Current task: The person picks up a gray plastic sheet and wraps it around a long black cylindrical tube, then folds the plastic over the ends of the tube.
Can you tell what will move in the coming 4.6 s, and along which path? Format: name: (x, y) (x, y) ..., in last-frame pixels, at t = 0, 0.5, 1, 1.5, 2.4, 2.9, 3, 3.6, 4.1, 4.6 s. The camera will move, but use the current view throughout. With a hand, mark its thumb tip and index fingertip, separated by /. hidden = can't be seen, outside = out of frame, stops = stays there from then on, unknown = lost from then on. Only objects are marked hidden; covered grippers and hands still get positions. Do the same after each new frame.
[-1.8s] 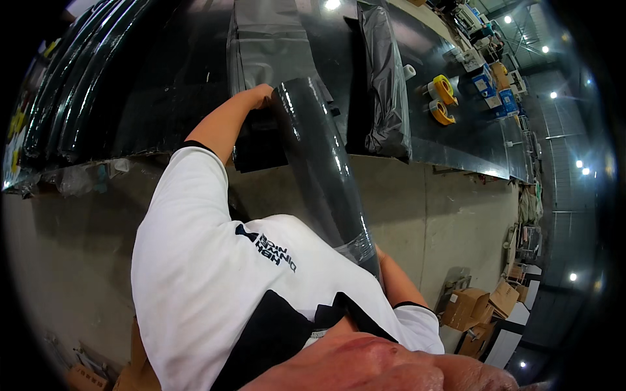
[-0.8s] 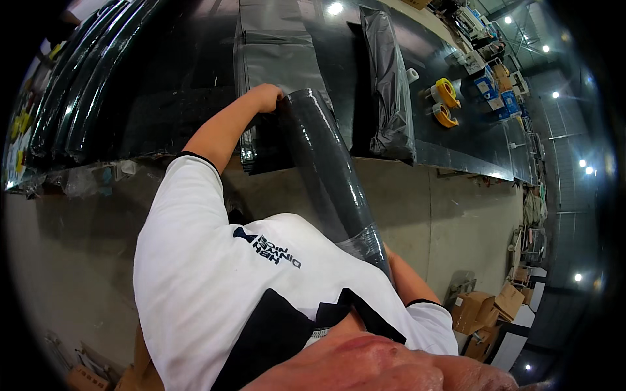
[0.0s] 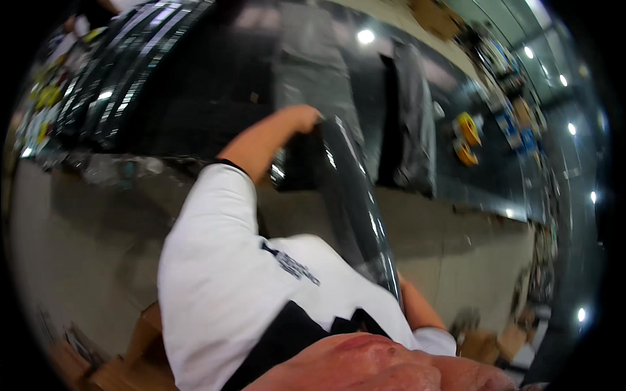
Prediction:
black film-wrapped roll: (354, 200) (352, 202) (358, 206) (360, 209) (365, 238) (350, 128) (330, 132) (309, 147) (308, 145) (319, 136)
gray plastic bag: (313, 68) (321, 65) (330, 75) (338, 87) (340, 126) (339, 19) (332, 30) (323, 54) (326, 53) (338, 38)
left hand: (311, 132)/(319, 127) (331, 122)/(331, 121) (342, 133)/(348, 131) (326, 151)/(322, 132) (327, 237)/(323, 229) (328, 88)/(332, 87) (303, 89)/(308, 87) (292, 105)/(288, 100) (290, 98)/(287, 100) (295, 90)/(292, 91)
right hand: (377, 248)/(368, 247) (377, 242)/(368, 242) (374, 241)/(364, 241) (373, 241)/(363, 241) (368, 225)/(357, 227) (381, 86)/(361, 88) (362, 77)/(337, 83) (343, 103)/(352, 106) (337, 105)/(339, 105) (355, 102)/(356, 107)

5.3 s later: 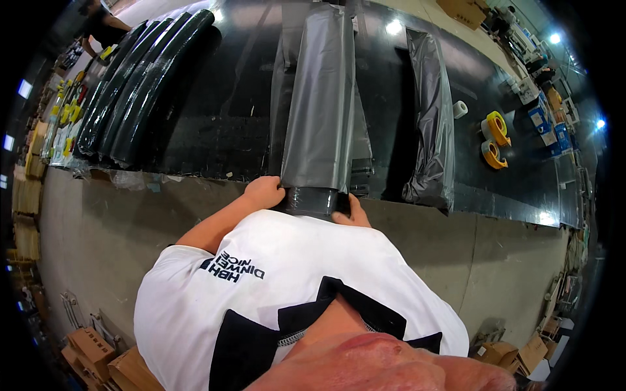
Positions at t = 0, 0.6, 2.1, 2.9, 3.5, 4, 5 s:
gray plastic bag: (321, 98) (323, 92) (319, 124) (329, 129) (321, 138) (320, 127) (322, 116)
left hand: (281, 188)/(276, 189) (285, 188)/(276, 188) (282, 196)/(282, 200) (289, 178)/(313, 161) (281, 172)/(278, 173) (281, 166)/(299, 166) (276, 176)/(295, 177)
right hand: (333, 212)/(344, 195) (341, 164)/(359, 137) (302, 189)/(299, 180) (296, 211)/(301, 207) (319, 219)/(322, 220) (374, 267)/(379, 269) (385, 176)/(383, 159)

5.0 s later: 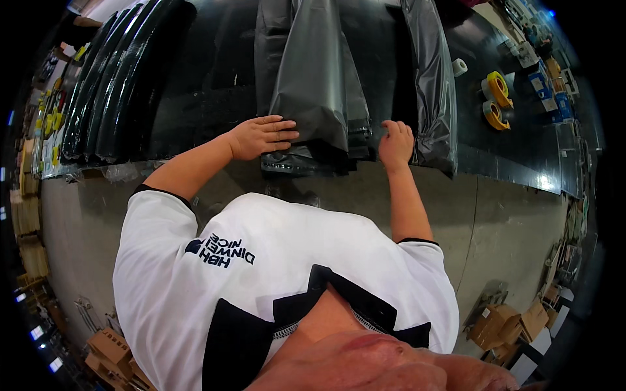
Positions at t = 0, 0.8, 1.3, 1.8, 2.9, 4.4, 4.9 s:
gray plastic bag: (313, 78) (310, 63) (315, 50) (316, 35) (398, 59) (405, 70) (405, 70)
black film-wrapped roll: (125, 76) (125, 76) (125, 76) (125, 76) (125, 76) (153, 64) (207, 66)
left hand: (268, 146)/(289, 145) (274, 139)/(286, 128) (283, 105)/(281, 110) (299, 89)/(288, 80) (395, 100)/(386, 98) (148, 109)/(144, 108) (199, 71)/(216, 77)
right hand: (385, 138)/(382, 120) (350, 135)/(350, 131) (346, 107)/(344, 112) (309, 91)/(343, 72) (402, 121)/(422, 118) (184, 73)/(199, 74) (228, 52)/(222, 65)

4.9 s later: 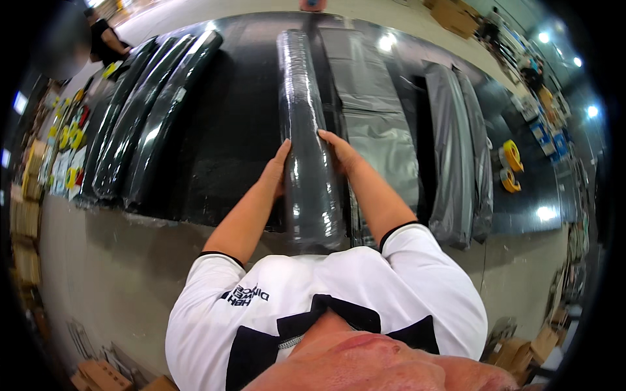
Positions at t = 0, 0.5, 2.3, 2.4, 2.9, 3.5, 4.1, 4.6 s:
black film-wrapped roll: (305, 142) (390, 212) (412, 242) (411, 244) (412, 246) hidden hidden hidden
gray plastic bag: (374, 122) (374, 122) (371, 125) (372, 125) (381, 131) (381, 134) (372, 121) (388, 159)
left hand: (290, 143)/(301, 151) (325, 163)/(357, 175) (369, 183)/(369, 180) (366, 185)/(367, 181) (388, 177)/(386, 174) (399, 215)/(401, 212) (385, 187)/(382, 191) (419, 260)/(406, 249)
right hand: (321, 130)/(308, 140) (421, 243)/(403, 240) (442, 295)/(426, 300) stops

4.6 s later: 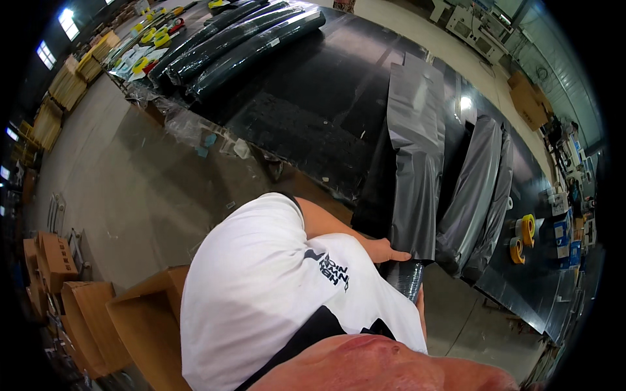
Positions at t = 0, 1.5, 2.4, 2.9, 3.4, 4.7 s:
black film-wrapped roll: hidden (394, 215) (385, 224) (390, 224) (382, 255) hidden
gray plastic bag: (417, 156) (438, 133) (429, 141) (435, 135) (421, 174) (420, 163)
left hand: (409, 257)/(400, 249) (416, 171)/(412, 174) (397, 156)/(390, 167) (419, 167)/(409, 169) (400, 216)/(393, 213) (355, 225)/(345, 224)

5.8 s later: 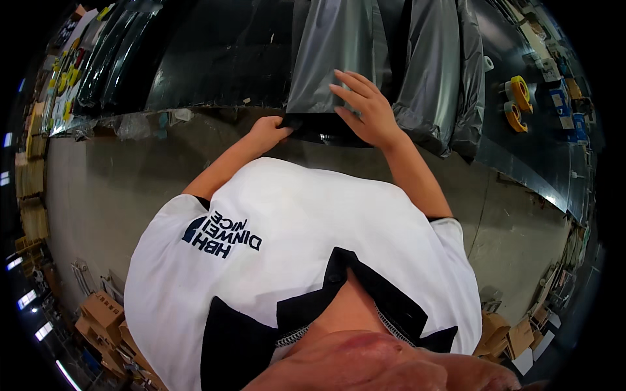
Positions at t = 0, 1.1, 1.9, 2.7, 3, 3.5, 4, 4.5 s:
gray plastic bag: (335, 57) (344, 67) (335, 62) (335, 34) (336, 31) (337, 25) (346, 17) (349, 12)
left hand: (291, 130)/(286, 134) (291, 129)/(297, 118) (296, 89)/(320, 92) (295, 112)/(297, 109) (302, 99)/(301, 97) (296, 59)/(294, 69) (305, 65)/(300, 57) (317, 37)/(309, 35)
right hand: (342, 109)/(333, 87) (309, 148)/(312, 143) (388, 200)/(394, 181) (371, 123)/(369, 117) (374, 112)/(373, 100) (380, 73)/(379, 76) (369, 75)/(372, 76) (372, 74)/(361, 80)

